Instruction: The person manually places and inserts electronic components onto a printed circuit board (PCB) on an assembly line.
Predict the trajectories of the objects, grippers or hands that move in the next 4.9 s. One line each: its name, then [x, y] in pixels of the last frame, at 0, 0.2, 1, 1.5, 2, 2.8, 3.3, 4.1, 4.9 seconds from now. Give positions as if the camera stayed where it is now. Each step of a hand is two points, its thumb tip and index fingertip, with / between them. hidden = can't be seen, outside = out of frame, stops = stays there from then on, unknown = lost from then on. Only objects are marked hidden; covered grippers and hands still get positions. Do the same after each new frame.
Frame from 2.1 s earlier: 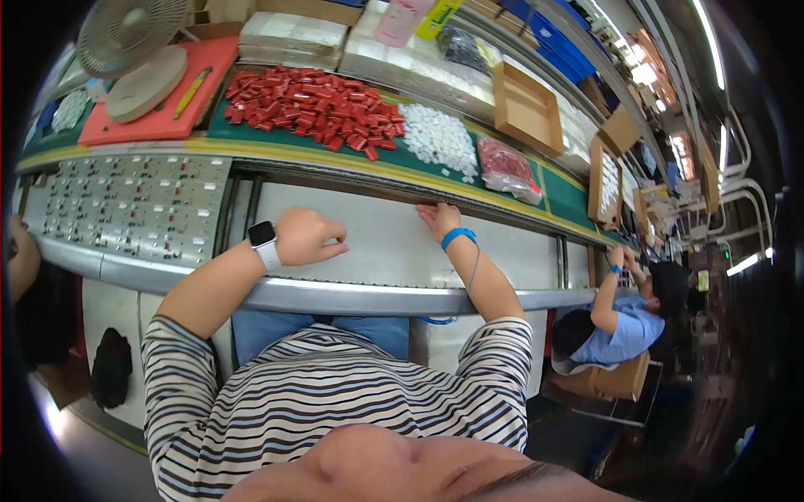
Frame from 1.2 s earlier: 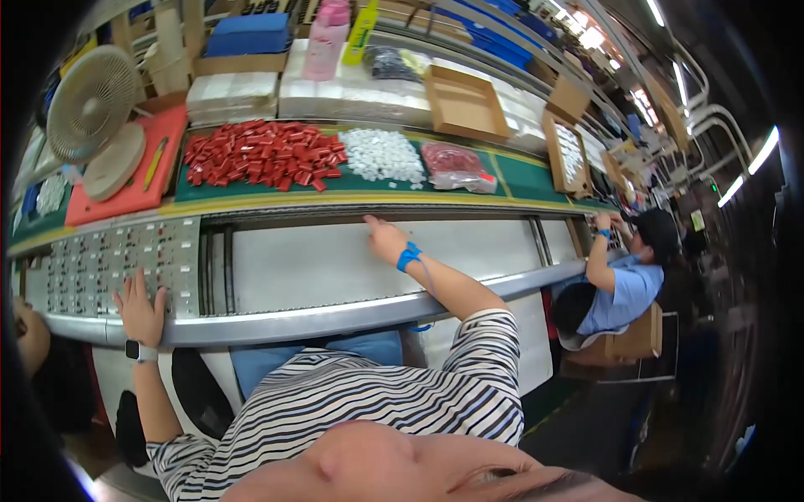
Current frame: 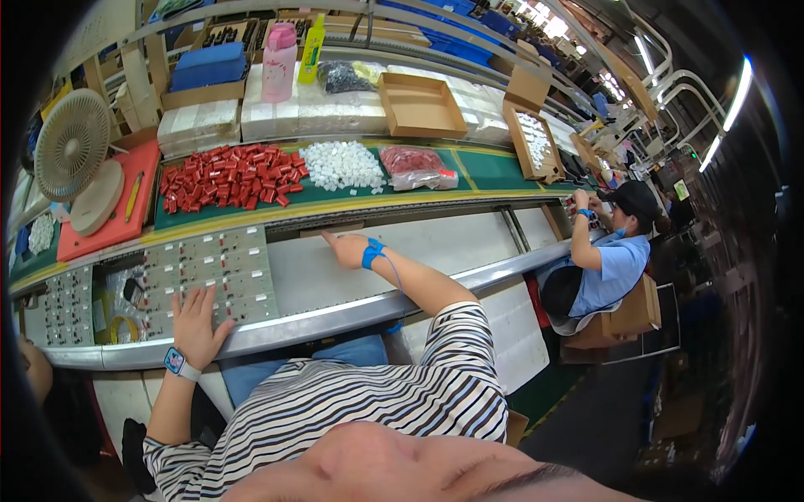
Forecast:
gray-green circuit board panel: [209, 281] [222, 279] [229, 279] stops
red capacitor: hidden hidden hidden hidden [253, 220] [268, 234] stops
small white connector: hidden hidden [346, 185] [284, 231] [285, 233] hidden hidden hidden hidden
small white connector: hidden hidden hidden hidden hidden hidden hidden [348, 180] [303, 217]
left hand: [228, 323]/[208, 287] [241, 325]/[224, 286] [259, 213]/[250, 208] [251, 207]/[249, 204] [256, 229]/[255, 215] [268, 243]/[265, 235] [265, 244]/[263, 230] [265, 241]/[261, 236] [257, 207]/[254, 200]
right hand: [343, 257]/[330, 237] [342, 225]/[337, 224] [347, 192]/[349, 190] [289, 237]/[290, 234] [291, 240]/[289, 236] [351, 189]/[351, 182] [349, 187]/[347, 187] [350, 185]/[347, 181] [310, 221]/[304, 217]

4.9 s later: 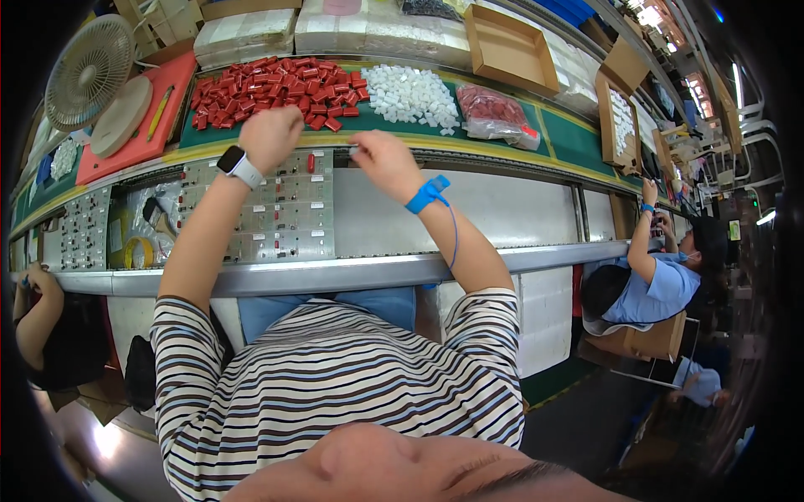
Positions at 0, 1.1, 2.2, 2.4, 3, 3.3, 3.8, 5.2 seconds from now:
small white connector: [352, 146] [326, 189] hidden hidden hidden hidden hidden hidden
small white connector: hidden hidden hidden hidden hidden hidden [406, 117] [328, 210]
left hand: [298, 128]/[296, 119] [301, 182]/[312, 170] [304, 195]/[302, 183] [300, 196]/[303, 181] [301, 197]/[305, 180] [300, 195]/[302, 179] [301, 196]/[304, 186] [295, 191]/[295, 177]
right hand: [359, 151]/[353, 146] [332, 196]/[329, 192] [424, 122]/[420, 118] [418, 122]/[416, 117] [418, 124]/[414, 119] [415, 121]/[412, 117] [407, 122]/[406, 117] [341, 216]/[334, 207]

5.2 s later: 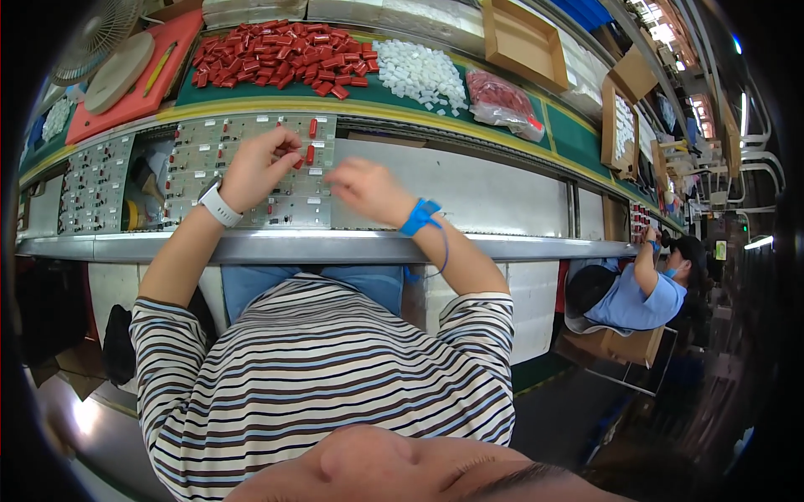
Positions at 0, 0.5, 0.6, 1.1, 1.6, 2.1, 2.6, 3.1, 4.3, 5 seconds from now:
red capacitor: [298, 163] [299, 163] [300, 167] [307, 178] [309, 183] [308, 182] [353, 186] stops
small white connector: hidden hidden hidden hidden hidden hidden [365, 141] [328, 213] hidden hidden
left hand: [295, 156]/[296, 142] [296, 172]/[298, 157] [298, 175]/[298, 166] [302, 183]/[300, 175] [297, 190]/[298, 176] [298, 192]/[297, 175] [304, 173]/[307, 166] [284, 84]/[283, 73] [298, 224]/[301, 206] [296, 222]/[300, 208]
right hand: [339, 187]/[333, 177] [419, 101]/[417, 99] [418, 102]/[414, 99] [418, 102]/[413, 99] [419, 103]/[416, 102] [420, 105]/[416, 102] [372, 147]/[368, 142] [334, 215]/[335, 210] [394, 116]/[394, 110] [421, 100]/[418, 99]

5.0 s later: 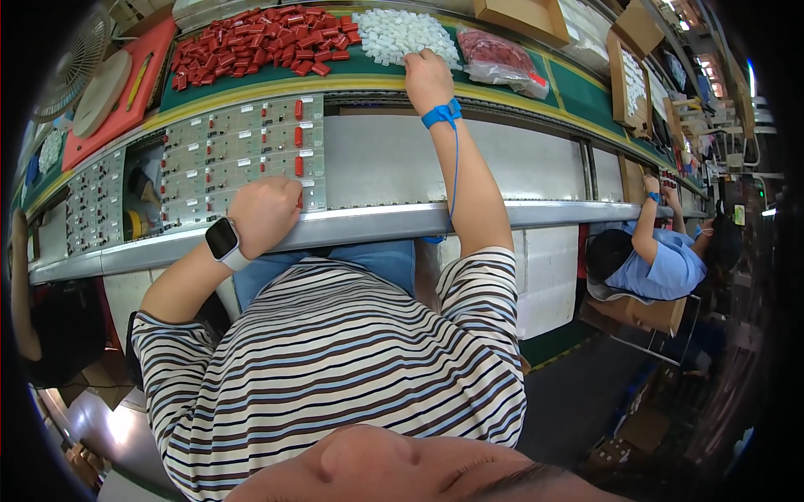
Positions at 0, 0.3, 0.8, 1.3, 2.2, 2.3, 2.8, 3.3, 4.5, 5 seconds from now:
red capacitor: [300, 200] [317, 197] [346, 193] stops
small white connector: hidden hidden hidden [343, 85] [296, 115] [297, 115] [292, 117] hidden hidden hidden
left hand: [291, 207]/[294, 192] [300, 205]/[299, 194] [320, 143]/[325, 128] [232, 66]/[238, 48] [270, 111]/[268, 97] [270, 114]/[269, 102] [271, 123]/[271, 111] stops
right hand: [411, 66]/[407, 65] [411, 70]/[418, 70] [411, 69]/[415, 68] [346, 87]/[346, 82] [307, 121]/[301, 117] [307, 121]/[301, 117] [307, 121]/[298, 116] [458, 121]/[455, 117] [465, 143]/[469, 139] [377, 94]/[378, 88]

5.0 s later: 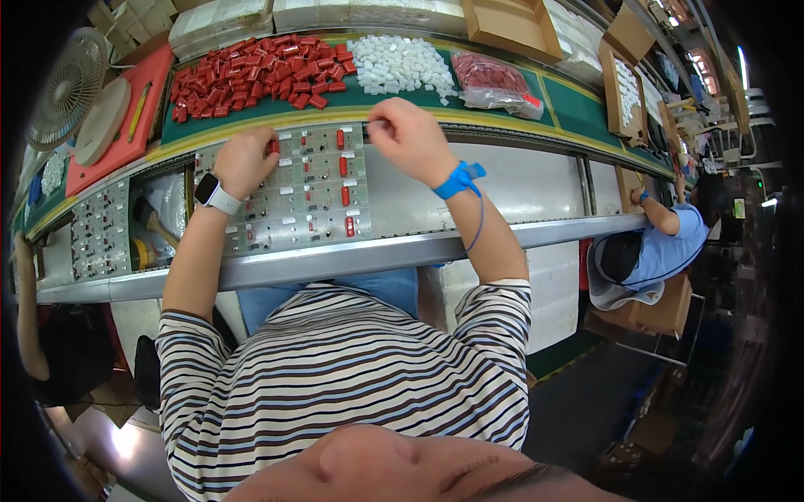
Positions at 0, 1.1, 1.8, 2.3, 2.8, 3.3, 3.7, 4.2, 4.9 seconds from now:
red capacitor: hidden hidden hidden hidden [260, 152] [276, 174] stops
left hand: [270, 154]/[271, 140] [280, 153]/[280, 142] [279, 153]/[283, 141] [229, 119]/[233, 102] [260, 160]/[266, 139] [276, 183]/[276, 168] stops
right hand: [375, 127]/[376, 121] [322, 146]/[325, 141] [310, 154]/[313, 148] [307, 170]/[306, 168] [307, 178]/[303, 174] [314, 163]/[312, 154] [400, 96]/[402, 89] stops

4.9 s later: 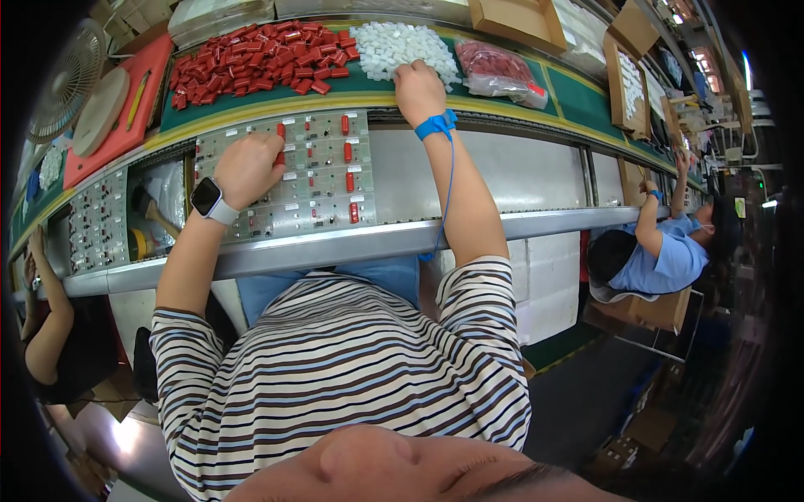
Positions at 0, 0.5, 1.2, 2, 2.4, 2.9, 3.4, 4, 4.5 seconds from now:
red capacitor: hidden hidden [212, 86] [280, 189] [278, 189] [281, 190] stops
red capacitor: hidden hidden hidden hidden hidden hidden hidden [224, 82] [267, 192]
small white connector: hidden [406, 74] [303, 189] hidden hidden hidden hidden hidden hidden
small white connector: hidden hidden hidden hidden hidden hidden hidden [329, 133] [306, 221]
left hand: [277, 166]/[272, 154] [247, 125]/[246, 117] [233, 110]/[230, 96] [278, 203]/[279, 179] [275, 200]/[278, 179] [275, 201]/[280, 182] [277, 195]/[283, 173] [220, 94]/[217, 81] [268, 204]/[268, 185]
right hand: [400, 79]/[399, 76] [400, 79]/[404, 72] [314, 193]/[306, 189] [358, 112]/[357, 101] [408, 82]/[414, 75] [410, 80]/[412, 76] [412, 79]/[416, 76] [341, 144]/[335, 138] [318, 225]/[312, 220]

